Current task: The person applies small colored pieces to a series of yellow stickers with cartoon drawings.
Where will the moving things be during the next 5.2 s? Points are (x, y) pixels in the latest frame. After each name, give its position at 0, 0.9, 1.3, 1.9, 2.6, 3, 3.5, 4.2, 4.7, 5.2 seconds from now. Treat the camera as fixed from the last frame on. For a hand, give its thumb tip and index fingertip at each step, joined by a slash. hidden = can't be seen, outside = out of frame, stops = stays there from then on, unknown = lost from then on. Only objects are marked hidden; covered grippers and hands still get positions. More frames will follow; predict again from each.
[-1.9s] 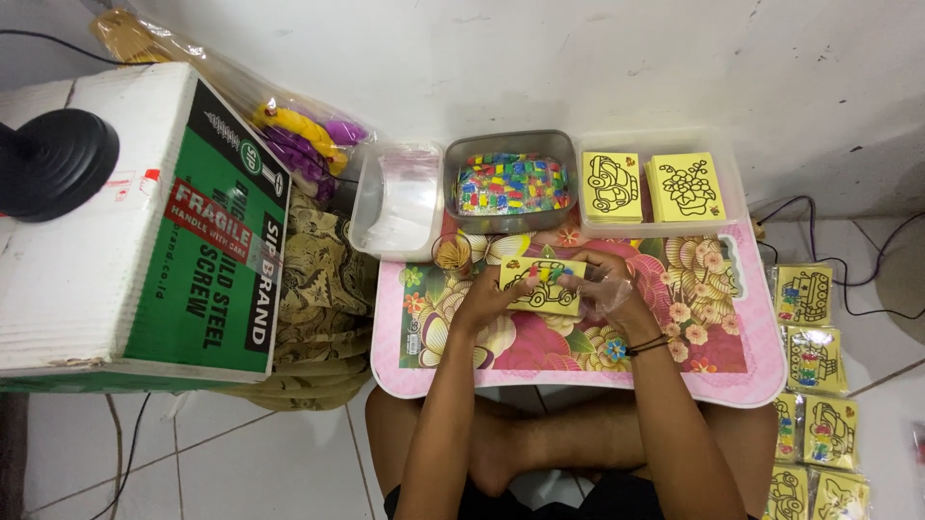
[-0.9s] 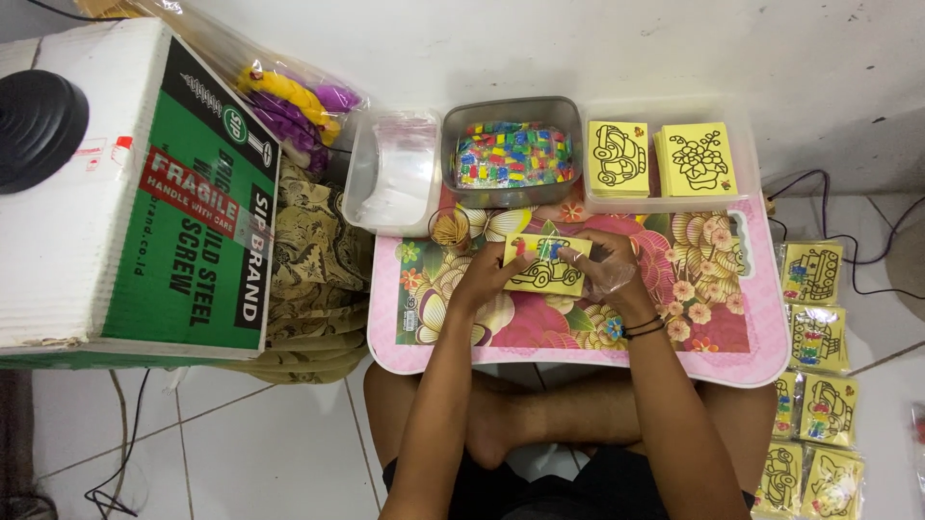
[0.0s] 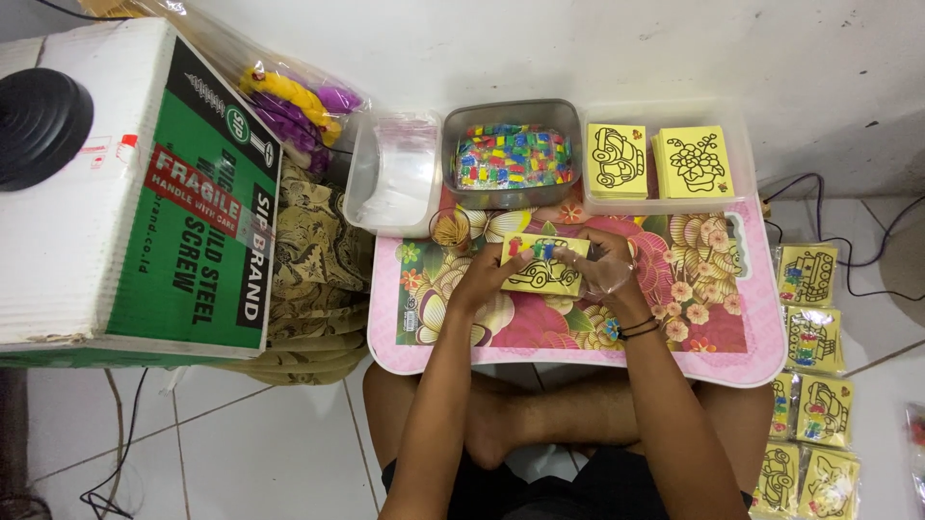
bagged yellow car sticker with colored pieces: (543, 264) (552, 272) (549, 270) (551, 269) (563, 264) (558, 260) (630, 250) (816, 268) (758, 261) (772, 262)
left hand: (537, 250)/(537, 267) (525, 246)/(538, 239) (522, 239)/(529, 244) (520, 239)/(514, 225) (536, 255)/(527, 223) (527, 244)/(514, 217) (528, 241)/(526, 224) (538, 240)/(542, 234) (551, 236)/(551, 235) (541, 242)/(547, 236)
right hand: (551, 250)/(565, 253) (574, 246)/(577, 241) (575, 244)/(582, 214) (573, 239)/(571, 229) (588, 226)/(591, 244) (574, 246)/(577, 236) (655, 240)/(671, 241) (835, 269)/(850, 252) (732, 289)/(764, 255) (806, 260)/(812, 239)

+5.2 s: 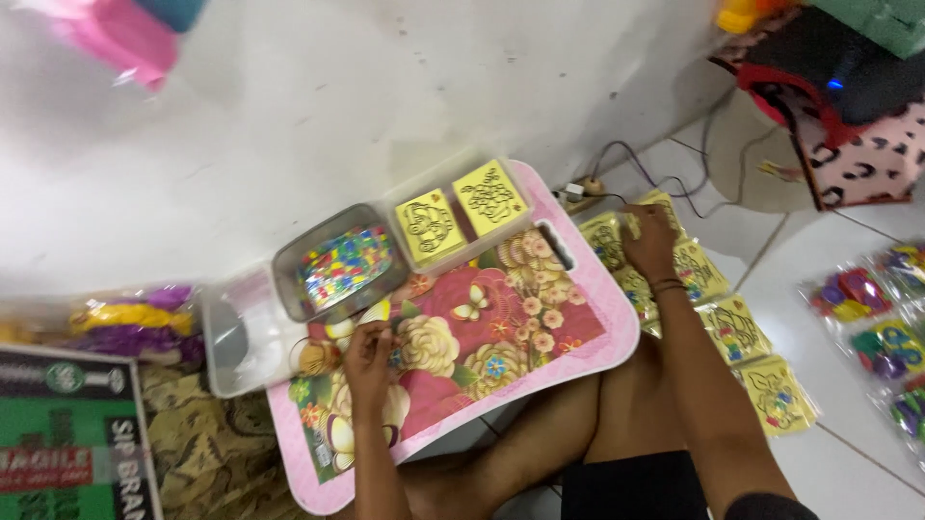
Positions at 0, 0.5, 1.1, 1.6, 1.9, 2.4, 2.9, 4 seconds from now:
clear plastic bag: hidden hidden hidden hidden hidden (218, 340) (304, 305) (382, 340)
left hand: (385, 331)/(389, 323) (368, 339)/(369, 331) (342, 345)/(350, 347) (348, 344)/(356, 345) (351, 347)/(360, 346) (360, 345)/(369, 342) (348, 346)/(361, 335) (375, 351)/(374, 345)
right hand: (626, 225)/(621, 207) (419, 248)/(400, 240) (251, 362)/(246, 348) (243, 367)/(242, 358) (238, 354)/(239, 349) (216, 351)/(216, 350) (343, 273)/(344, 257) (406, 317)/(408, 331)

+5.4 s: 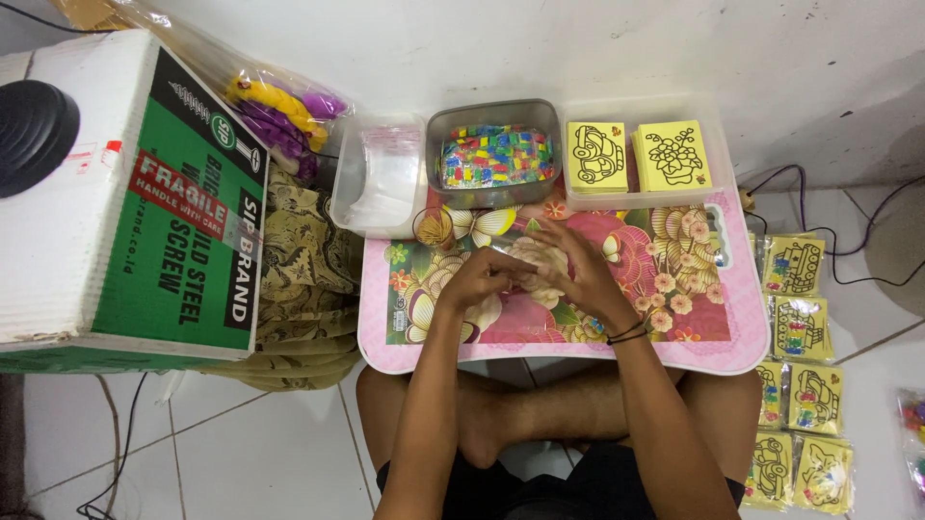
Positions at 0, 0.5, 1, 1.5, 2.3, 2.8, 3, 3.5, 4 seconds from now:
clear plastic bag: (526, 263) (533, 263) (531, 262) (533, 265) (537, 266) (536, 267) (538, 266) (542, 269) (553, 262)
left hand: (507, 287)/(537, 271) (522, 259)/(528, 271) (521, 270)/(513, 270) (530, 272)/(530, 275) (520, 259)/(524, 258) (522, 259)/(523, 257) (525, 260)/(527, 257) (516, 247)/(531, 263) (522, 262)/(522, 258)
right hand: (532, 272)/(534, 217) (549, 268)/(560, 218) (551, 260)/(561, 212) (550, 262)/(555, 220) (576, 240)/(568, 233) (555, 251)/(557, 231) (551, 257)/(555, 231) (568, 249)/(566, 250) (576, 250)/(577, 265)

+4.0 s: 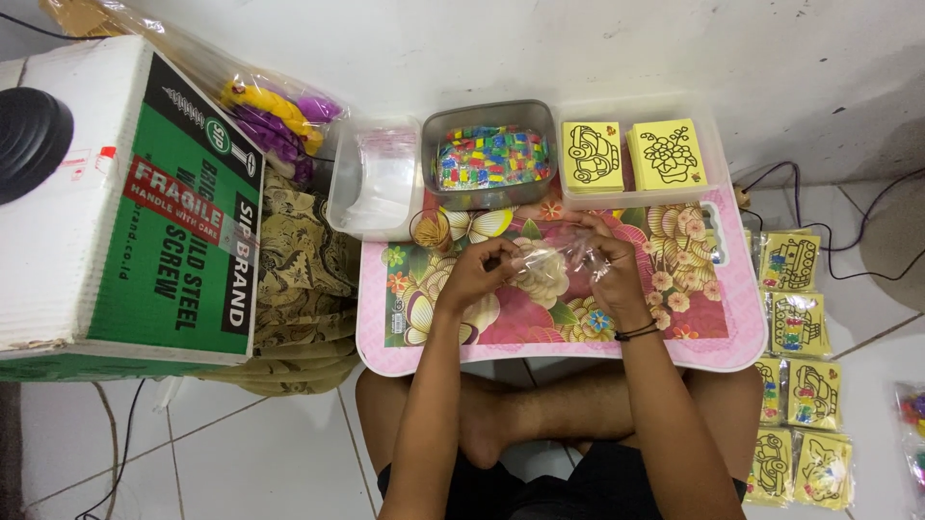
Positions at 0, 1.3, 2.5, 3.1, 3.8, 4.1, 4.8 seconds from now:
clear plastic bag: (552, 261) (540, 256) (537, 263) (533, 266) (534, 267) (536, 267) (543, 279)
yellow car drawing sticker: (591, 155) (591, 155) (642, 164) (623, 225) (606, 246) (598, 255) (584, 264)
right hand: (575, 249)/(576, 264) (596, 225)/(606, 194) (664, 189)/(656, 191) (645, 255)/(646, 238) (639, 257)/(633, 250) (633, 255)/(626, 254) (593, 257)/(617, 259)

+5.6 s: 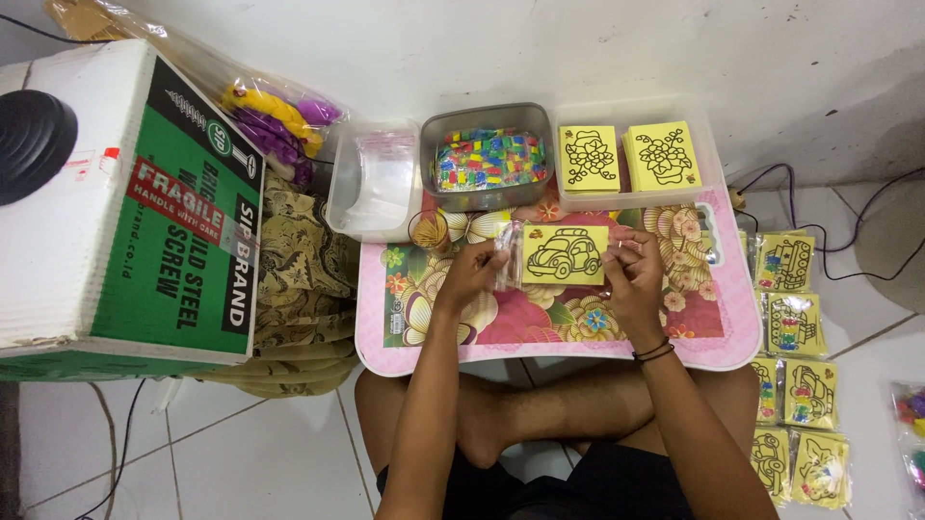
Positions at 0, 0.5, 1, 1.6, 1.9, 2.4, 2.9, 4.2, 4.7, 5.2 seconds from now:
clear plastic bag: (549, 256) (552, 256) (551, 256) (549, 257) (548, 258) (544, 261) (540, 264) (528, 251) stops
yellow car drawing sticker: (564, 254) (553, 256) (547, 256) (539, 255) (536, 258) (530, 260) (524, 262) (512, 251) stops
left hand: (503, 254)/(502, 268) (513, 262)/(510, 262) (514, 261)/(503, 267) (517, 262)/(504, 262) (519, 260)/(509, 252) (524, 263)/(519, 246) (522, 262)/(515, 248) (510, 251)/(503, 234) stops
right hand: (608, 254)/(623, 241) (587, 260)/(626, 221) (589, 258)/(625, 219) (582, 263)/(621, 220) (580, 265)/(617, 219) (578, 268)/(604, 222) (576, 272)/(588, 229) (614, 239)/(636, 214) (514, 212)/(512, 185) (528, 202)/(521, 197)

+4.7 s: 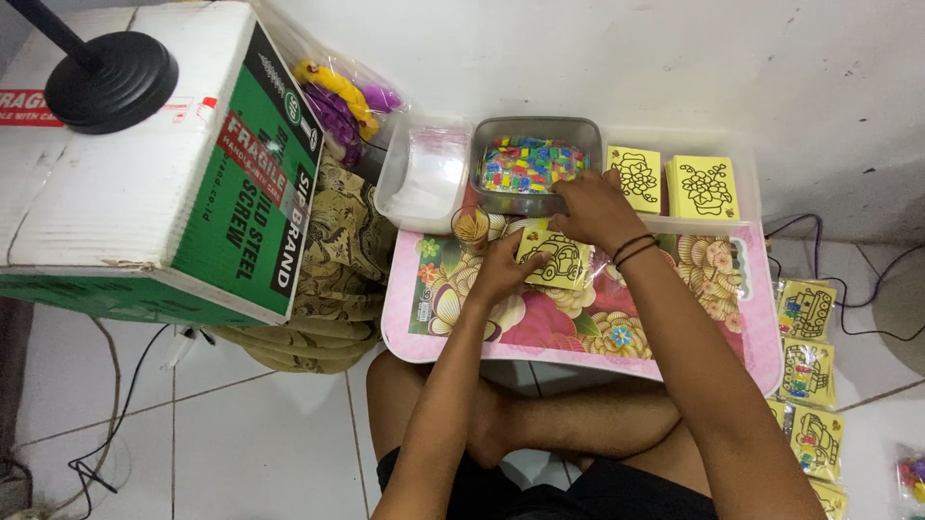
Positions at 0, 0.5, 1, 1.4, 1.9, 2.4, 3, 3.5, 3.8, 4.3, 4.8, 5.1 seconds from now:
clear plastic bag: (559, 261) (564, 259) (569, 258) (573, 264) (572, 262) (575, 262) (579, 264) (586, 272) stops
yellow car drawing sticker: (552, 259) (554, 258) (554, 256) (556, 261) (556, 259) (557, 258) (560, 260) (569, 268) stops
small packet of colored pieces: hidden (564, 190) (606, 204) (637, 267) (628, 271) (629, 270) (576, 265) (579, 269) (579, 269) (575, 273) (567, 277) (568, 278)
left hand: (550, 257)/(547, 242) (550, 257)/(548, 244) (551, 257)/(548, 240) (551, 259)/(548, 242) (550, 254)/(548, 241) (552, 254)/(548, 242) (554, 257)/(552, 240) (568, 274)/(560, 254) (563, 271)/(556, 253) (560, 267)/(556, 252) (559, 271)/(558, 251) (561, 276)/(558, 255)
right hand: (555, 220)/(556, 194) (569, 213)/(562, 207) (604, 209)/(612, 181) (642, 265)/(649, 245) (633, 271)/(642, 242) (632, 272)/(642, 246) (582, 272)/(606, 234) (593, 268)/(593, 263) (596, 260)/(591, 260) (584, 278)/(591, 271) (571, 296)/(579, 274) (572, 284)/(579, 265)

